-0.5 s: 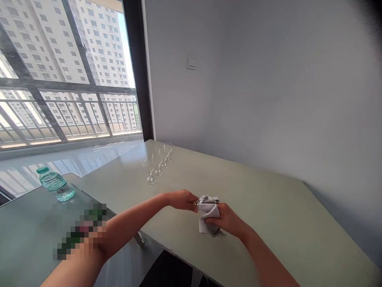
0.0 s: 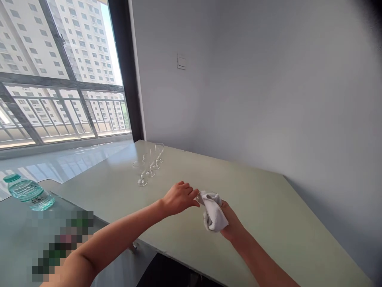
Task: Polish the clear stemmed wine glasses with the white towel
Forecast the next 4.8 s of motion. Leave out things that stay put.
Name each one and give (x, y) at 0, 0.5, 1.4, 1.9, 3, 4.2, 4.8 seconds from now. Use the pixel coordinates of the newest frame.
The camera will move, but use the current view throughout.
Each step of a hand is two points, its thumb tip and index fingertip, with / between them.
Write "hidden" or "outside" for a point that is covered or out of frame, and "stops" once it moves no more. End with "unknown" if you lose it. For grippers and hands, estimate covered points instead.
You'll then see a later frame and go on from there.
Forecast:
white towel: (213, 212) (211, 205) (212, 185) (208, 191) (195, 203) (194, 214) (194, 214)
clear stemmed wine glass: (204, 201) (194, 209) (208, 189) (211, 181) (191, 175) (244, 181) (251, 179)
left hand: (201, 207)/(198, 195) (194, 199)/(197, 219) (201, 194)/(205, 194) (206, 189)/(207, 188) (197, 176)/(188, 166) (202, 198)/(205, 187) (203, 196)/(206, 191)
right hand: (206, 203)/(204, 205) (221, 208)/(212, 202) (226, 181)/(213, 180) (211, 188)/(205, 189) (196, 203)/(195, 201) (241, 183)/(240, 186) (247, 183)/(246, 186)

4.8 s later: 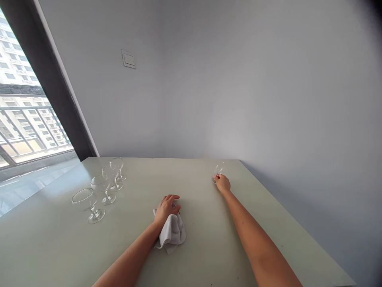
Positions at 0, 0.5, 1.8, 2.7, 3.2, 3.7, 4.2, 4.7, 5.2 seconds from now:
white towel: (171, 230) (171, 230) (167, 232) (182, 206) (174, 221) (178, 236) (176, 217) (171, 202) (187, 197)
clear stemmed wine glass: (89, 206) (89, 206) (87, 207) (171, 198) (177, 205) (163, 221) (162, 217) (168, 208) (183, 202)
left hand: (177, 207)/(180, 199) (175, 205)/(179, 199) (100, 205)/(85, 204) (172, 201)/(168, 188) (176, 206)/(176, 195) (173, 218)/(173, 218) (167, 215)/(166, 218) (165, 209)/(164, 211) (176, 204)/(180, 197)
right hand: (216, 177)/(216, 180) (214, 176)/(214, 176) (173, 234)/(165, 223) (188, 195)/(185, 192) (175, 212)/(171, 204) (176, 229)/(168, 221) (176, 223)/(168, 213) (174, 216)/(168, 203) (200, 189)/(184, 189)

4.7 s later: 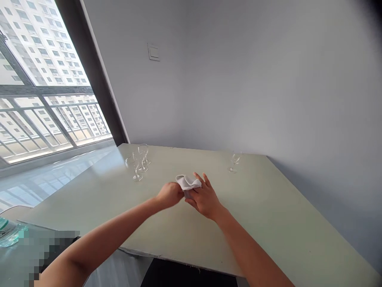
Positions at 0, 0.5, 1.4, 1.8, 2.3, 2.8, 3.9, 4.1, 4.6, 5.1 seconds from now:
white towel: (189, 184) (203, 182) (200, 179) (189, 197) (192, 203) (192, 219) (192, 219) (191, 217) (194, 195) (208, 199)
clear stemmed wine glass: (186, 189) (199, 186) (190, 174) (179, 175) (170, 166) (187, 176) (222, 160) stops
clear stemmed wine glass: (134, 168) (134, 168) (134, 168) (134, 168) (134, 168) (134, 168) (134, 168) (134, 168) (133, 168) (174, 177)
left hand: (183, 190)/(182, 192) (193, 187)/(197, 182) (194, 176)/(194, 172) (182, 172)/(183, 175) (170, 165)/(174, 167) (193, 182)/(187, 172) (191, 185)/(189, 177) (180, 178)/(178, 173) (141, 170)/(130, 168) (176, 184)/(173, 179)
right hand: (191, 196)/(186, 185) (217, 177)/(201, 175) (200, 185)/(195, 185) (192, 202)/(190, 183) (193, 192)/(190, 188) (193, 183)/(194, 186) (215, 170)/(214, 172) (186, 198)/(189, 197) (201, 188)/(200, 191) (212, 183)/(206, 187)

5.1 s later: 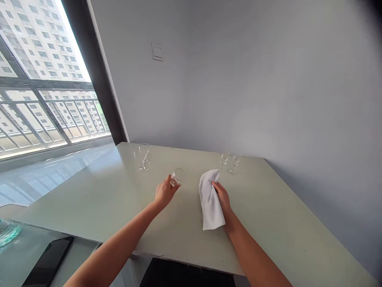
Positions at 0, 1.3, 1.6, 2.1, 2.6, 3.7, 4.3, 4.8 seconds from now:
white towel: (211, 199) (197, 200) (196, 198) (203, 186) (194, 193) (198, 192) (191, 197) (193, 215)
clear stemmed wine glass: (176, 178) (190, 192) (191, 188) (175, 192) (190, 195) (187, 179) (176, 177) (191, 185)
left hand: (178, 185)/(175, 180) (188, 194)/(183, 196) (187, 191)/(189, 184) (178, 191)/(175, 198) (189, 199)/(189, 194) (191, 177)/(186, 173) (186, 180)/(173, 171) (197, 191)/(186, 175)
right hand: (214, 184)/(208, 188) (197, 200)/(197, 204) (199, 192)/(197, 196) (204, 192)/(200, 189) (198, 183)/(191, 184) (205, 183)/(203, 189) (192, 192)/(191, 198) (198, 187)/(197, 189)

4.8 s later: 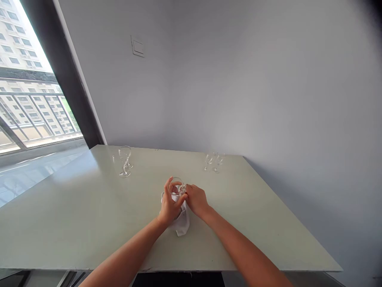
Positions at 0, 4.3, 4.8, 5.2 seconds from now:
white towel: (181, 218) (181, 218) (182, 206) (191, 202)
clear stemmed wine glass: (178, 187) (232, 166) stops
left hand: (184, 193)/(172, 178) (115, 164)/(101, 161) (130, 165)/(119, 163) (137, 165)/(131, 165)
right hand: (186, 189)/(185, 191) (188, 193)/(191, 206) (185, 189)/(184, 193) (195, 185)/(195, 185)

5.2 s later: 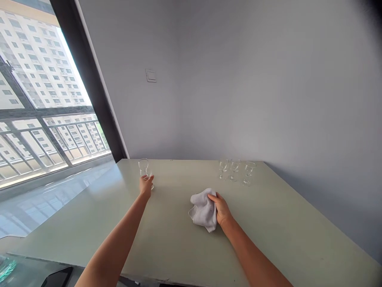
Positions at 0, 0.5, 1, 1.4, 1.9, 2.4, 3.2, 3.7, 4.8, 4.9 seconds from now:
white towel: (204, 210) (198, 202) (201, 213) (203, 210) (203, 211) (218, 183) (207, 194) (197, 207) (205, 212) (205, 212)
clear stemmed wine glass: (146, 175) (188, 193) (195, 195) (196, 197) (194, 198) (188, 195) (203, 192) (173, 174) (253, 183) (252, 180)
left hand: (154, 175)/(150, 175) (192, 197)/(193, 186) (195, 201)/(195, 191) (194, 203)/(194, 192) (192, 203)/(191, 196) (188, 199)/(186, 203) (202, 197)/(201, 187) (178, 182)/(180, 181) (205, 206)/(209, 202) (205, 206)/(208, 202)
right hand: (209, 194)/(210, 194) (196, 203)/(195, 192) (202, 205)/(197, 198) (203, 202)/(198, 198) (200, 207)/(198, 201) (217, 196)/(208, 186) (214, 191)/(206, 192) (196, 206)/(196, 206) (250, 189)/(249, 191) (250, 187)/(250, 189)

